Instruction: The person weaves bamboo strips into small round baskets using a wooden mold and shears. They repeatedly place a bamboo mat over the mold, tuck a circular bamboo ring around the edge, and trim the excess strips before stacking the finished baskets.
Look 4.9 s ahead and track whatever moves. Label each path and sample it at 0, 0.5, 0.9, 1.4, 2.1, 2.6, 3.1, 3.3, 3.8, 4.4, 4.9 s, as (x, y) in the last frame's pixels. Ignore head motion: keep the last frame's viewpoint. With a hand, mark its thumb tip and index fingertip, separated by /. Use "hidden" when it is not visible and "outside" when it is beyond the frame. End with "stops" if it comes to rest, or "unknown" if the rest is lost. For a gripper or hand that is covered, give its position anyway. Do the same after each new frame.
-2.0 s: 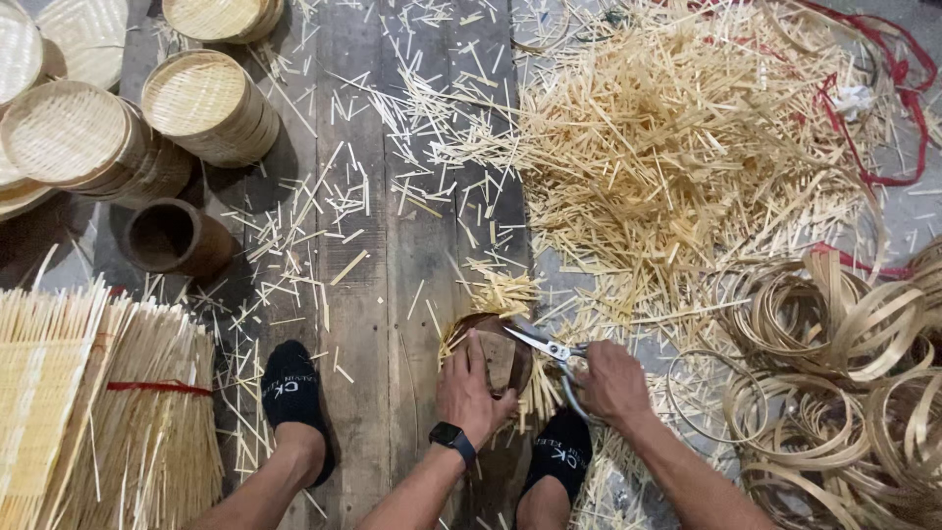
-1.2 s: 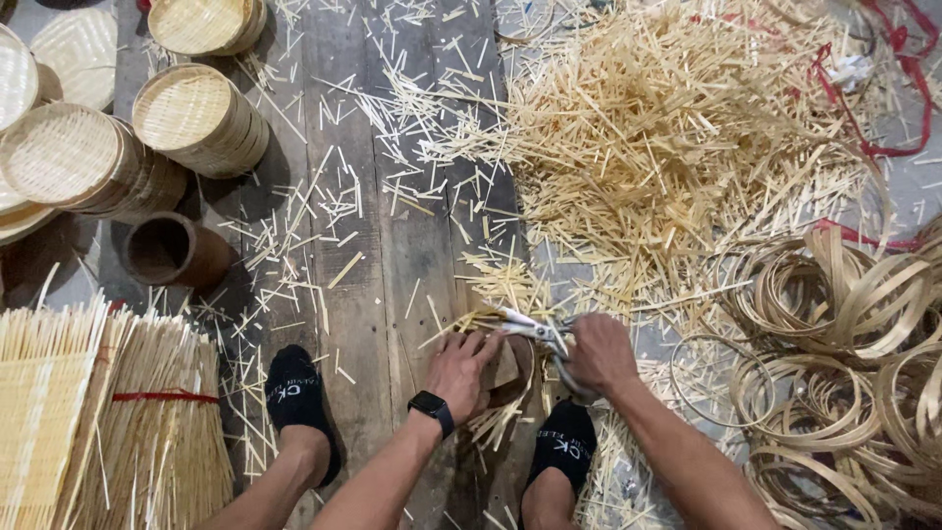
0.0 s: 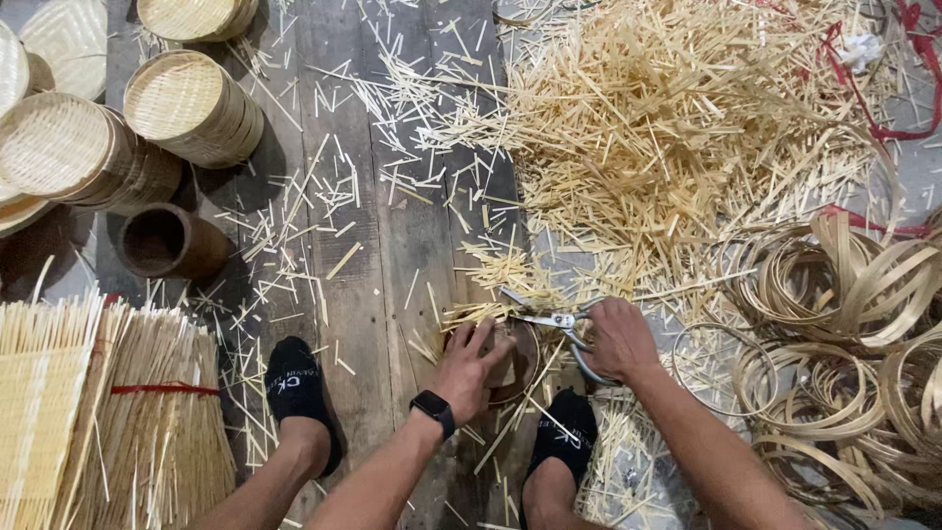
metal shears: (565, 321) (587, 350) (573, 348) (570, 343) (570, 338) (576, 344) (559, 335) (563, 337) (572, 339) (629, 301) (629, 301)
left hand: (474, 387)/(511, 340) (510, 381)/(446, 331) (502, 382)/(459, 327) (499, 394)/(476, 326) (521, 379)/(486, 325) (520, 379)/(487, 325) (520, 390)/(505, 331) (509, 403)/(509, 343) (513, 400)/(502, 329) (485, 324)/(474, 321) (485, 320)/(477, 315)
right hand: (574, 346)/(601, 320) (592, 371)/(622, 348) (583, 361)/(601, 350) (578, 357)/(598, 346) (578, 354)/(596, 329) (584, 365)/(601, 341) (574, 354)/(596, 339) (591, 357)/(599, 345) (594, 348)/(608, 348) (549, 347)/(555, 331) (540, 348)/(548, 348)

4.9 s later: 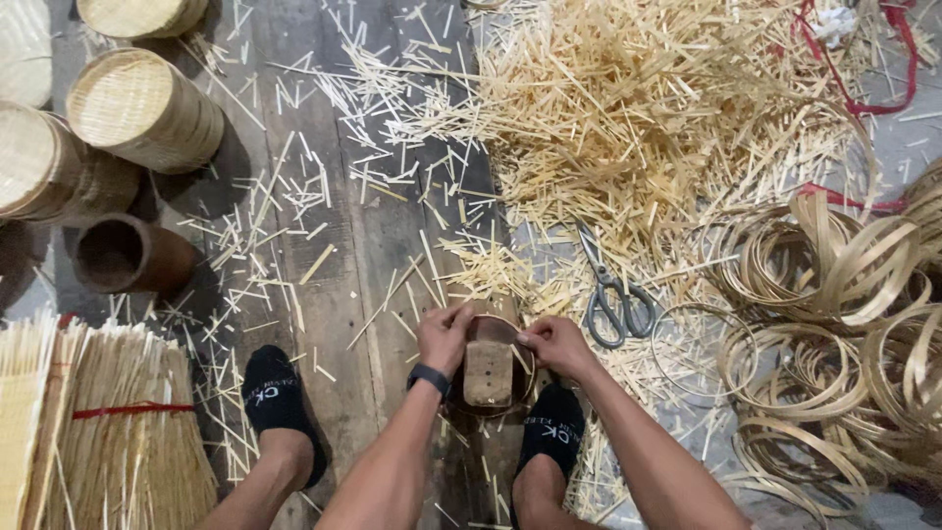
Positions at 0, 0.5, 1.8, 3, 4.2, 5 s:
round wooden mold with block handle: (489, 368) (486, 364) (490, 376) (498, 367) (446, 354) hidden
small round woven bamboo basket: (490, 364) (485, 365) (488, 338) outside stops
woven bamboo mat: (18, 420) (18, 420) (18, 420) (18, 420) (261, 281) (456, 354)
left hand: (467, 314)/(458, 309) (443, 355)/(431, 356) (465, 346)/(464, 328) (465, 343)/(466, 358) (258, 348)/(264, 340) (402, 362)/(399, 349)
right hand: (523, 340)/(530, 340) (527, 350)/(529, 351) (485, 367)/(487, 368) (528, 355)/(510, 345) (555, 324)/(516, 330) (512, 350)/(514, 336)

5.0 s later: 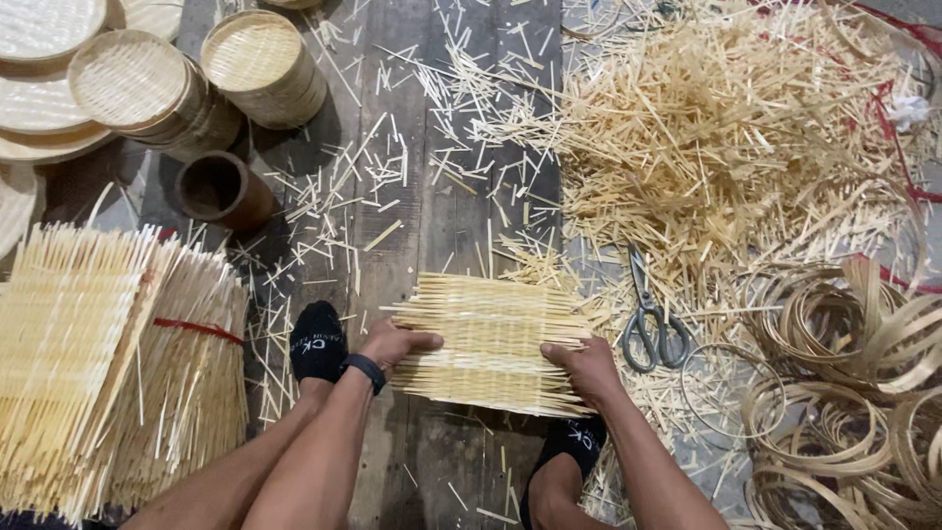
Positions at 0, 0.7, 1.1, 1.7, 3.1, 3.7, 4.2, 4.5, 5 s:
thin bamboo ring: (732, 390) (732, 390) (759, 399) (614, 413) outside (481, 410) (476, 392) (490, 353) (494, 352)
left hand: (438, 342)/(435, 330) (475, 394)/(515, 341) (481, 396)/(520, 349) (557, 311)/(568, 321) (478, 284)/(488, 357) (462, 281)/(469, 304) (451, 274)/(453, 299) (450, 292)/(446, 290) (454, 328)/(448, 320)
right hand: (544, 350)/(546, 340) (539, 352)/(549, 346) (671, 399)/(699, 382) (656, 468)/(652, 455) (494, 359)/(501, 350) (595, 302)/(563, 325) (577, 304)/(566, 337) (563, 321)/(567, 316) (550, 332)/(558, 325)

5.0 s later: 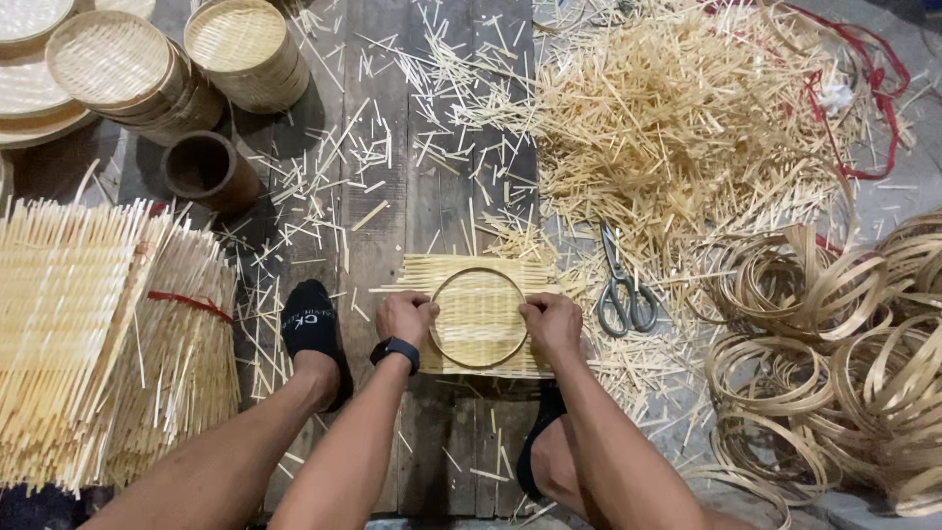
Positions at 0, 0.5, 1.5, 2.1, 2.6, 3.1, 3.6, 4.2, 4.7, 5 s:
woven bamboo mat: (477, 315) (477, 315) (474, 303) (469, 284) (475, 289) (475, 303) (475, 306) (485, 309) (499, 338) (507, 314)
left hand: (434, 305)/(427, 298) (434, 304)/(427, 299) (452, 276)/(451, 265) (471, 260)/(472, 258) (473, 252)/(467, 261) (472, 261)/(465, 272) (437, 283)/(433, 279) (482, 280)/(461, 250) (470, 376)/(488, 356) (522, 346)/(474, 292)
right hand: (525, 305)/(531, 299) (525, 306)/(530, 300) (478, 343)/(489, 288) (471, 293)/(472, 268) (484, 253)/(485, 259) (490, 250)/(492, 280) (444, 262)/(455, 268) (513, 262)/(507, 235) (630, 337)/(629, 339) (607, 331)/(632, 311)

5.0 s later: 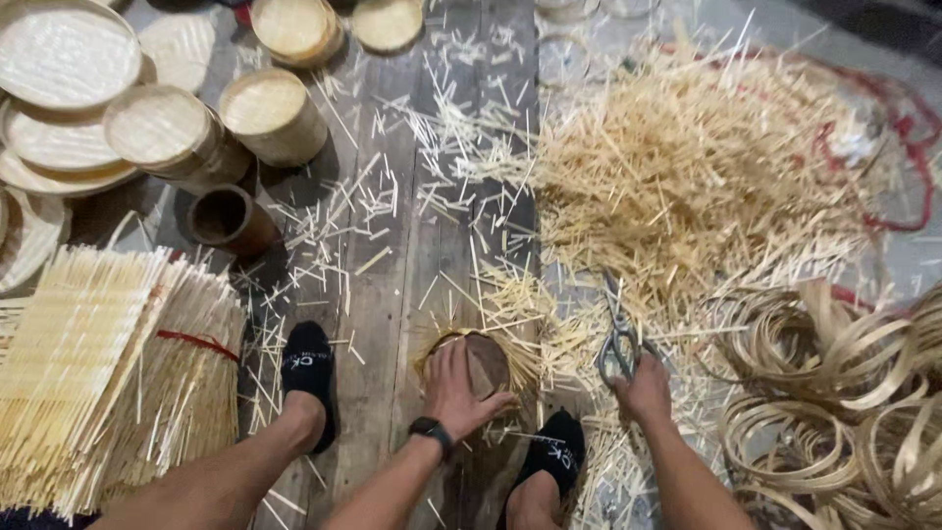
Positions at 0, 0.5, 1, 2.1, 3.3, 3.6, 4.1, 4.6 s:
metal shears: (618, 333) (607, 356) (599, 378) (550, 365) (555, 346) (566, 351) (556, 352) (558, 351)
round wooden mold with block handle: (474, 367) (463, 358) (470, 356) (480, 356) (481, 349) (483, 351) stops
woven bamboo mat: (474, 368) (463, 359) (472, 357) (481, 356) stops
left hand: (504, 395)/(457, 337) (484, 357)/(467, 318) (485, 369)/(470, 319) (496, 376)/(471, 321) (504, 375)/(470, 317) (487, 387)/(483, 324) (474, 390)/(487, 327) (489, 383)/(478, 325)
right hand: (610, 377)/(638, 356) (597, 381)/(596, 379) (577, 401)/(601, 412) (555, 389)/(586, 379) (560, 365)/(581, 347) (572, 372)/(592, 370) (575, 375)/(586, 364) (575, 367)/(588, 358)

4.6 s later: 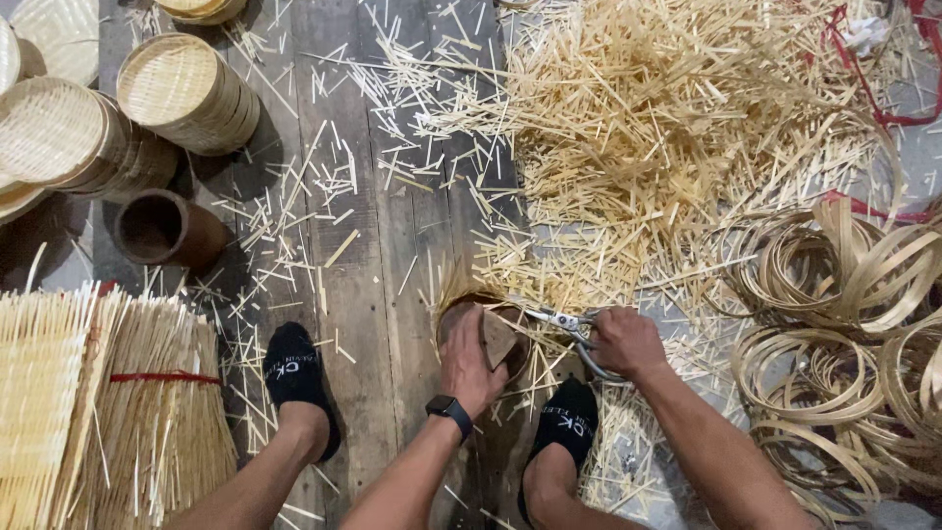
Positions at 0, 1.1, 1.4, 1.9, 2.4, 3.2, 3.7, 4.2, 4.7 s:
metal shears: (568, 322) (554, 323) (558, 321) (555, 318) (570, 316) (643, 295) stops
round wooden mold with block handle: (484, 339) (480, 341) (484, 345) (477, 340) (484, 345) (493, 371) (495, 356) (494, 354) (487, 336)
woven bamboo mat: (484, 340) (481, 342) (484, 345) (477, 342) (484, 346) (497, 364) (496, 354) (496, 357) (488, 340)
left hand: (499, 369)/(478, 311) (499, 380)/(508, 333) (496, 383)/(509, 340) (505, 378)/(496, 324) (502, 378)/(505, 332) (493, 316)/(487, 308) (455, 333)/(449, 332) (455, 337)/(446, 336) (475, 365)/(474, 365)
right hand: (588, 337)/(601, 324) (560, 336)/(589, 314) (578, 335)/(592, 331) (569, 333)/(587, 321) (585, 330)/(593, 318) (524, 335)/(527, 333) (538, 357)/(547, 358) (534, 355)/(540, 357) (519, 365)/(527, 372)

